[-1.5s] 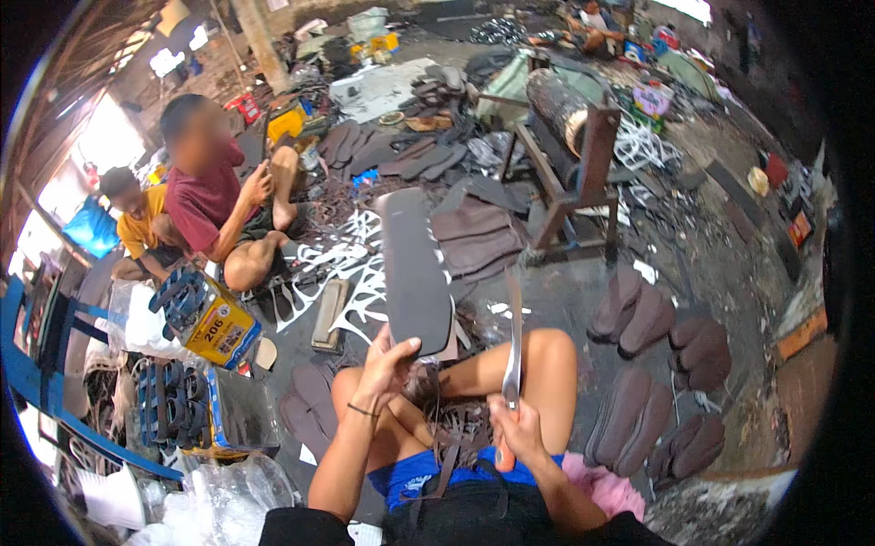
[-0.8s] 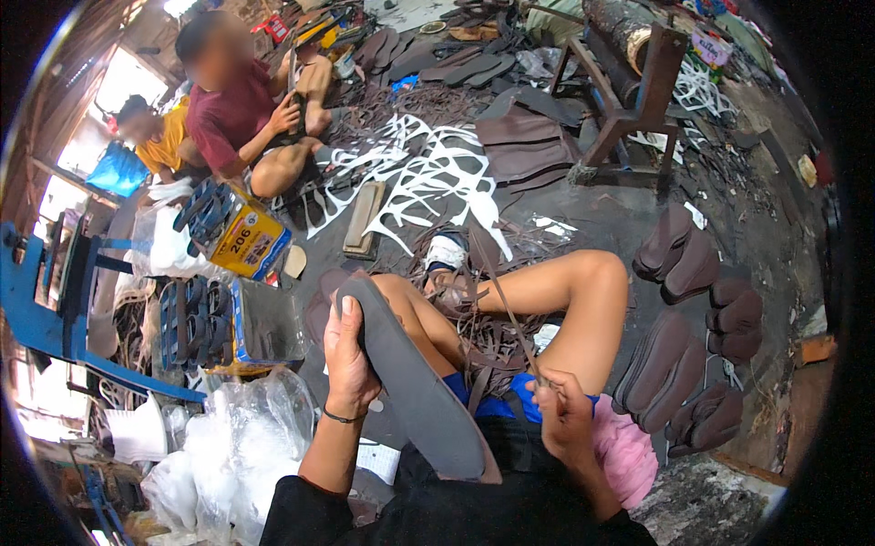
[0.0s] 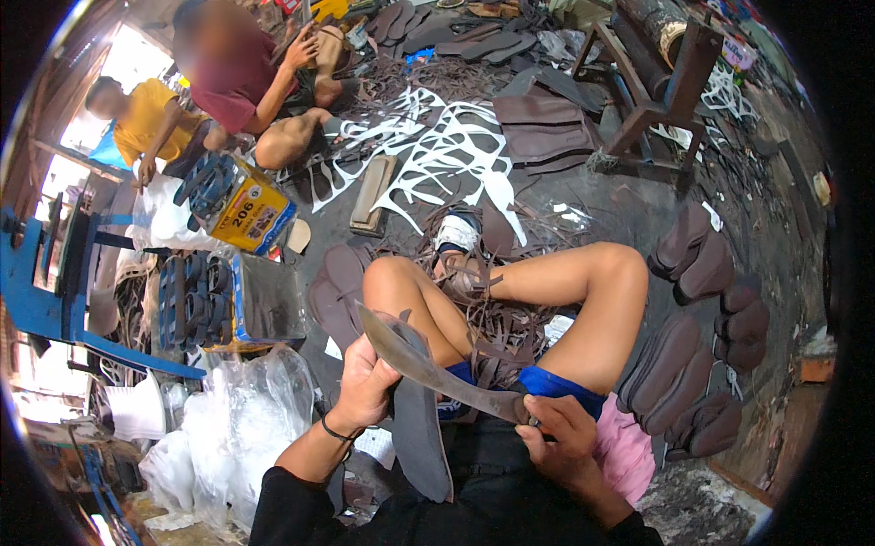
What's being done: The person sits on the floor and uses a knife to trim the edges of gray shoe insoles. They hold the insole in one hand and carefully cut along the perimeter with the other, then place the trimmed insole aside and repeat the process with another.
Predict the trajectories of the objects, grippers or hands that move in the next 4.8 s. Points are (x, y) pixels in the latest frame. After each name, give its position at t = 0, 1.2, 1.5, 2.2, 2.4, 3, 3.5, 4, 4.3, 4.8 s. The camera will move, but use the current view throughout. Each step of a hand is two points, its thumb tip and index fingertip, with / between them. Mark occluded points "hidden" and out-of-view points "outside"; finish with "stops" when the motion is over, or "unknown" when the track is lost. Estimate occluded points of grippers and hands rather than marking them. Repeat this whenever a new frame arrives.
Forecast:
long curved knife with orange handle: (458, 388) (510, 266) (528, 315) (508, 390) (484, 371) (477, 273) (466, 370) (457, 384) (445, 320) (477, 390)
gray and brown insole: (417, 416) (490, 341) (465, 335) (458, 331) (456, 339) (455, 364) (408, 379) (415, 402) (429, 399) (393, 411)
left hand: (396, 356)/(408, 334) (496, 316)/(472, 267) (471, 340)/(507, 325) (460, 350)/(473, 345) (460, 362)/(469, 359) (480, 413)/(477, 402) (349, 295)/(361, 281) (364, 327)/(369, 303) (389, 329)/(390, 301) (399, 380)/(396, 342)
right hand: (515, 428)/(528, 402) (583, 351)/(557, 317) (560, 379)/(554, 342) (546, 440)/(555, 425) (522, 424)/(531, 408) (488, 303)/(486, 310) (518, 416)/(526, 388) (513, 427)/(520, 403) (512, 381)/(516, 352) (545, 435)/(551, 411)

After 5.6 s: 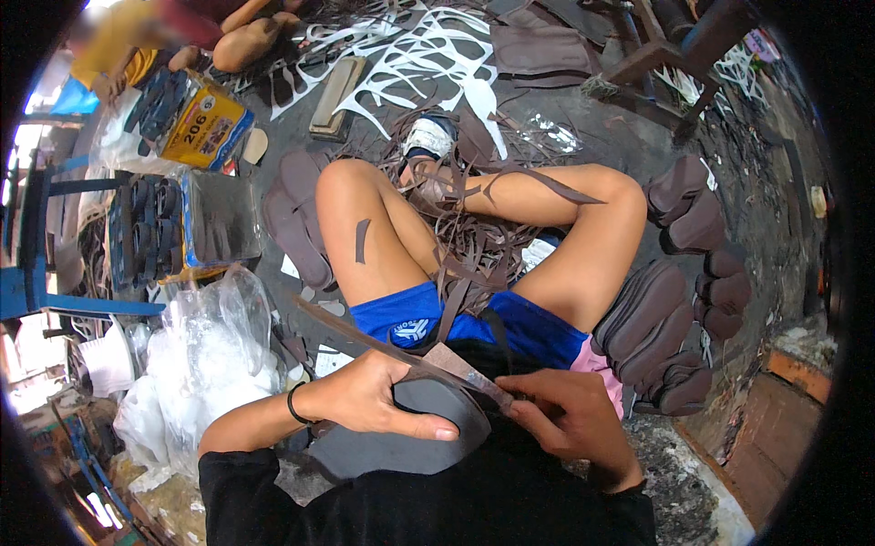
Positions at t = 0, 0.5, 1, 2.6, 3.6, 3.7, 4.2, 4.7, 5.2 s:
long curved knife with orange handle: (417, 363) (612, 210) (513, 269) (515, 314) (442, 282) (425, 249) (522, 203) (541, 199) (535, 118)
gray and brown insole: (403, 430) (373, 170) (433, 186) (430, 243) (407, 284) (408, 286) (405, 253) (457, 279) (488, 309)
left hand: (455, 435)/(464, 396) (415, 220)/(380, 177) (450, 194)/(471, 174) (442, 280)/(461, 258) (409, 340)/(429, 320) (408, 344)/(428, 323) (427, 282)/(423, 255) (423, 228)/(410, 183) (460, 276)/(455, 205)
right hand: (507, 412)/(504, 384) (603, 309)/(590, 287) (535, 361)/(550, 338) (551, 385)/(563, 359) (485, 336)/(492, 316) (463, 300)/(470, 279) (518, 254)/(491, 259) (495, 274)/(489, 258) (517, 208)/(490, 207)

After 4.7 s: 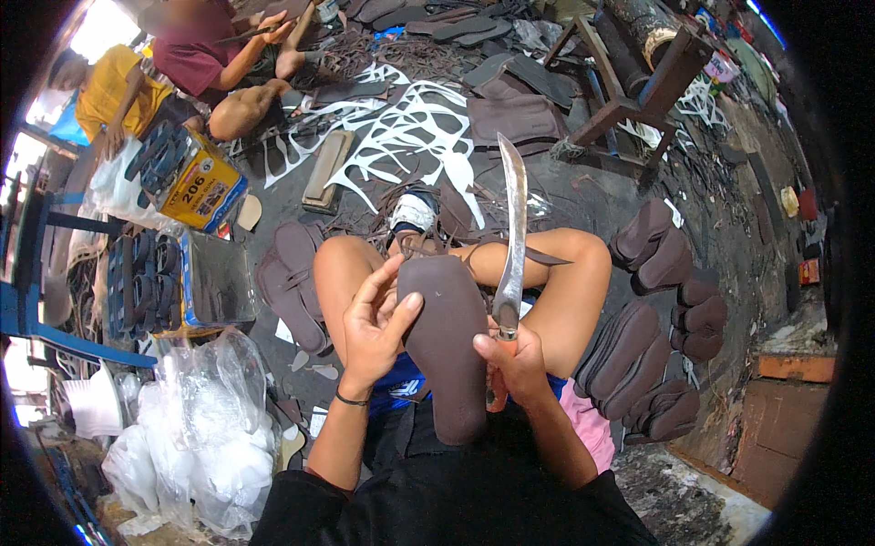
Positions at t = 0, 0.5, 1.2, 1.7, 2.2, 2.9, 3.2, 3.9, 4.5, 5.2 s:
long curved knife with orange handle: (514, 266) (505, 201) (536, 240) (511, 266) (542, 167) (523, 138) (500, 157) (540, 226) (575, 298) (502, 357)
gray and brown insole: (446, 341) (474, 363) (463, 314) (287, 275) (295, 266) stops
gray and brown insole: hidden hidden hidden hidden hidden (518, 140) (466, 165) (424, 314) (415, 285) (422, 292)
gray and brown insole: hidden hidden hidden hidden hidden (512, 123) (480, 143) (478, 317) (460, 256) (467, 267)
left hand: (415, 299)/(401, 260) (449, 338)/(442, 279) (481, 382)/(420, 321) (312, 295)/(272, 279) (338, 279)/(315, 263) (426, 296)/(412, 265) (423, 222)/(399, 189) (438, 330)/(428, 308) (422, 288)/(418, 277) (424, 292)/(430, 283)
right hand: (479, 334)/(472, 321) (493, 279)/(471, 279) (493, 300)/(498, 292) (492, 304)/(487, 302) (517, 196)/(519, 204) (494, 139)/(501, 143) (456, 195)/(467, 203) (456, 316)/(479, 298) (547, 372)/(558, 342) (513, 428)/(525, 414)

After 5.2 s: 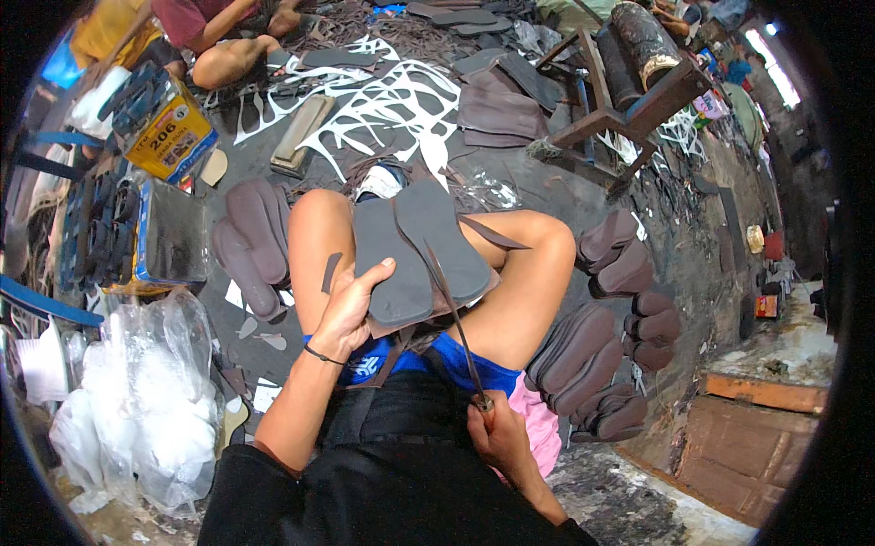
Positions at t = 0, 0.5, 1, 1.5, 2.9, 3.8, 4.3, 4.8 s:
long curved knife with orange handle: (462, 339) (451, 319) (441, 310) (428, 297) (493, 268) (405, 249) (374, 334) (385, 310)
gray and brown insole: (390, 262) (396, 271) (399, 276) (395, 277) (361, 242) (369, 289) (332, 340) (351, 371)
gray and brown insole: (443, 240) (449, 253) (457, 261) (454, 265) (467, 240) stops
left hand: (392, 262)/(398, 254) (401, 276)/(399, 267) (403, 288)/(400, 272) (397, 289)/(395, 273) (388, 266)/(395, 258) (368, 297)/(386, 314) (295, 267)/(304, 254) (325, 304)/(331, 282)
right hand: (470, 412)/(481, 399) (456, 386)/(471, 379) (438, 356)/(450, 344) (405, 312)/(414, 284) (429, 323)/(432, 312) (437, 307)/(446, 290) (435, 396)/(443, 367) (445, 375)/(451, 346)

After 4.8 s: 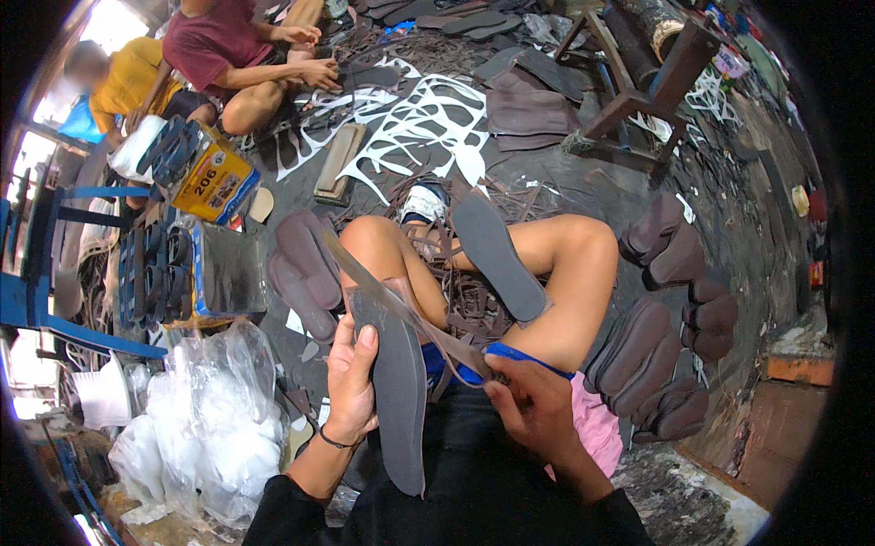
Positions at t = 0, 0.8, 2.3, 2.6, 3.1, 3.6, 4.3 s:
long curved knife with orange handle: (427, 329) (461, 406) (508, 351) (494, 355) (430, 327) (412, 290) (413, 277)
gray and brown insole: (396, 389) (389, 423) (418, 262) (419, 288) (401, 316) (401, 324) (382, 346)
left hand: (367, 329)/(373, 307) (394, 401)/(389, 359) (432, 275)/(451, 264) (430, 314)/(447, 304) (403, 348)/(423, 344) (400, 358)/(423, 351) (363, 287)/(364, 273)
right hand: (488, 388)/(493, 359) (535, 442)/(536, 419) (542, 415)/(553, 395) (529, 409)/(538, 388) (479, 386)/(487, 366) (450, 335)/(457, 317) (439, 326)/(440, 302)

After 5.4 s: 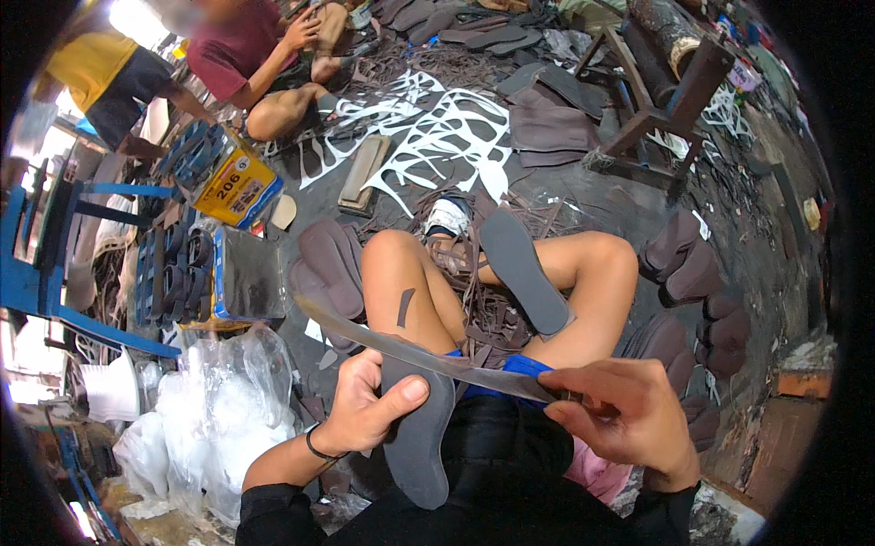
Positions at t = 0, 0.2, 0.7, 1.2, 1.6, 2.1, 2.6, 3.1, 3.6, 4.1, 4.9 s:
long curved knife with orange handle: (451, 367) (431, 355) (591, 333) (537, 357) (499, 372) (458, 338) (538, 293) (704, 390) (713, 412) (520, 312) (461, 382)
gray and brown insole: (417, 426) (423, 425) (450, 260) (450, 284) (440, 325) (438, 335) (448, 293) (677, 339) (643, 361) stops
gray and brown insole: (522, 272) (522, 272) (522, 272) (522, 272) (522, 272) (522, 272) (522, 272) (527, 277) (493, 256) (433, 331) (423, 429)
left hand: (418, 382)/(423, 360) (439, 390)/(443, 367) (484, 275)/(489, 256) (482, 293)/(496, 277) (468, 364)/(480, 347) (462, 375)/(471, 354) (465, 334)/(480, 285) (504, 318)/(532, 269) (525, 275)/(495, 205) (370, 249)/(393, 247) (418, 369)/(430, 353)
right hand: (550, 415)/(554, 382) (534, 391)/(531, 358) (602, 357)/(614, 335) (564, 416)/(579, 396) (541, 430)/(549, 409) (503, 394)/(512, 376) (493, 373)/(516, 345) (667, 389)/(666, 386) (694, 408)/(685, 408) (504, 407)/(514, 388) (540, 436)/(552, 407)

